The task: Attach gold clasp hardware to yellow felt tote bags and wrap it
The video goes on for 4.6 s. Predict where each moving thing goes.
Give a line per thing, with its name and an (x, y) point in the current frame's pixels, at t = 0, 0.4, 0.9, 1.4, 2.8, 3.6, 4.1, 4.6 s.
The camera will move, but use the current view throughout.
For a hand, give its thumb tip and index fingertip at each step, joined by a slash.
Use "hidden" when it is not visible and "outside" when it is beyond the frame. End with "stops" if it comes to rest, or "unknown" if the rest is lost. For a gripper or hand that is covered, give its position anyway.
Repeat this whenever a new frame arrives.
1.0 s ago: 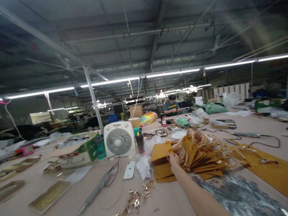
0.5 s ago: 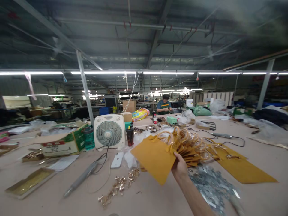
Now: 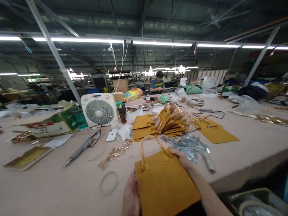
yellow felt tote bag panel: (165, 183) (164, 189) (160, 187) (158, 188) (149, 179) (151, 177) (151, 188) (152, 187)
gold clasp: hidden hidden hidden hidden hidden hidden (133, 146) (149, 162)
left hand: (135, 172)/(140, 165) (145, 175)/(144, 169) (144, 167)/(140, 170) (132, 163)/(131, 161) (130, 170)/(133, 170) (129, 168)/(132, 168) (129, 164)/(132, 169) (130, 165)/(133, 164)
right hand: (170, 152)/(168, 154) (171, 159)/(166, 153) (166, 162)/(166, 150) (164, 163)/(163, 154) (158, 163)/(156, 158) (122, 154)/(120, 156) (132, 145)/(132, 147) (147, 162)/(147, 161)

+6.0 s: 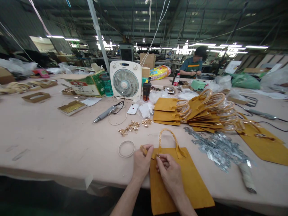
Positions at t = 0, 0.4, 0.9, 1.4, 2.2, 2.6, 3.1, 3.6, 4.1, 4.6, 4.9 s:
yellow felt tote bag panel: (178, 179) (173, 168) (169, 160) (174, 167) (178, 180) (175, 180) (176, 180) stops
left hand: (152, 147)/(153, 146) (149, 149)/(152, 146) (148, 146)/(152, 145) (150, 145)/(152, 143) (165, 144)/(170, 140) (183, 150)/(183, 153) (203, 141)/(201, 146) (183, 163)/(174, 148) (185, 158)/(183, 150) (187, 158)/(188, 155) (187, 157)/(188, 156)
right hand: (157, 157)/(157, 156) (155, 157)/(154, 156) (144, 127)/(144, 125) (146, 131)/(146, 131) (192, 157)/(191, 156) (190, 160)/(187, 154) (191, 158)/(187, 155) (189, 154)/(187, 153) stops

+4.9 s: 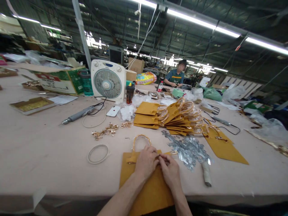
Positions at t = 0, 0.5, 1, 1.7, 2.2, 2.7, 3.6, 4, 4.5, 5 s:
yellow felt tote bag panel: (146, 182) (146, 182) (146, 181) (144, 184) (142, 180) (142, 169) (139, 174) (137, 175) stops
thin roll of tape: (98, 154) (98, 154) (98, 154) (98, 154) (98, 154) (98, 154) (94, 156) (90, 157) (86, 158) (88, 158)
left hand: (159, 160)/(160, 158) (152, 157)/(150, 152) (153, 147)/(150, 152) (152, 146)/(150, 152) (138, 158)/(144, 149) (132, 164)/(131, 158) (129, 163)/(132, 155) (111, 163)/(117, 160) (93, 162)/(99, 156) (99, 159)/(101, 159)
right hand: (160, 156)/(159, 155) (160, 156)/(159, 155) (159, 157)/(158, 154) (160, 156)/(170, 148) (160, 156)/(166, 150) (157, 153)/(163, 142) (100, 146)/(101, 141) (109, 150)/(109, 145) (104, 158)/(100, 158) (105, 157)/(102, 160)

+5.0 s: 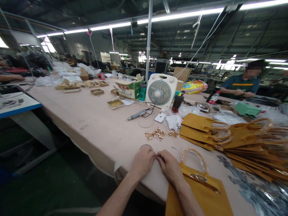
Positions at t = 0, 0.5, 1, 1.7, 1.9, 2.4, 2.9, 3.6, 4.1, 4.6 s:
thin roll of tape: (146, 152) (147, 152) (144, 147) (140, 141) stops
gold clasp: hidden hidden hidden (178, 133) (177, 137) (174, 151) (174, 156) (173, 156) (175, 155) (171, 154)
left hand: (154, 156)/(155, 157) (154, 155)/(155, 157) (146, 143)/(149, 136) (178, 138)/(179, 135) (176, 138)/(178, 139) (173, 153)/(174, 155) (173, 160)/(175, 161) (172, 161)/(174, 162) (172, 159)/(172, 157) (172, 158)/(168, 154)
right hand: (159, 157)/(157, 158) (159, 158)/(157, 160) (183, 146)/(181, 147) (200, 146)/(199, 146) (200, 145)/(199, 147) (187, 145)/(185, 146) (178, 154)/(178, 156) (177, 157)/(177, 158) (181, 152)/(178, 150) (173, 154)/(168, 153)

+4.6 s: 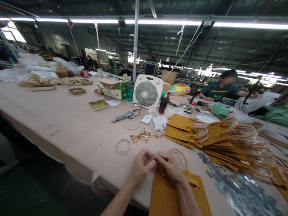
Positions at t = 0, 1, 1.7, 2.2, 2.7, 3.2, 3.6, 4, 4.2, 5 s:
gold clasp: (154, 157) (155, 155) (160, 154) (156, 154) (155, 153) (154, 155) (153, 154) (154, 153) (155, 154) (157, 155)
left hand: (156, 161)/(152, 157) (156, 158)/(154, 157) (156, 160)/(153, 148) (156, 157)/(158, 150) (154, 155)/(156, 151) (155, 158)/(157, 153) (153, 155)/(155, 153) (154, 156)/(156, 150) (154, 157)/(156, 151) (156, 158)/(158, 151)
right hand: (156, 156)/(152, 156) (158, 153)/(153, 155) (163, 151)/(160, 154) (158, 156)/(155, 157) (158, 156)/(158, 154) (156, 157)/(157, 156) (155, 156)/(157, 158) (158, 155)/(155, 154) (158, 154)/(155, 154) (162, 150)/(157, 154)

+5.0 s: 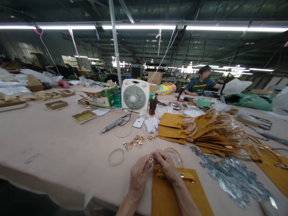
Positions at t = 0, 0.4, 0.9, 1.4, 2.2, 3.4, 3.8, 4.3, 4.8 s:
yellow felt tote bag panel: (177, 194) (177, 194) (178, 204) (176, 204) (177, 202) (177, 203) (177, 203) (177, 203) (179, 205)
gold clasp: (151, 160) (170, 163) (197, 169) (183, 186) (182, 172) (180, 173) stops
left hand: (151, 163)/(152, 155) (152, 164)/(155, 155) (160, 170)/(160, 159) (166, 171)/(167, 173) (168, 162)/(173, 162) stops
right hand: (155, 154)/(151, 158) (156, 160)/(152, 159) (198, 173)/(194, 166) (181, 188)/(179, 183) (185, 173)/(181, 170) (185, 179)/(179, 171) (185, 178)/(179, 170) (185, 179)/(178, 171) (185, 178)/(177, 172)

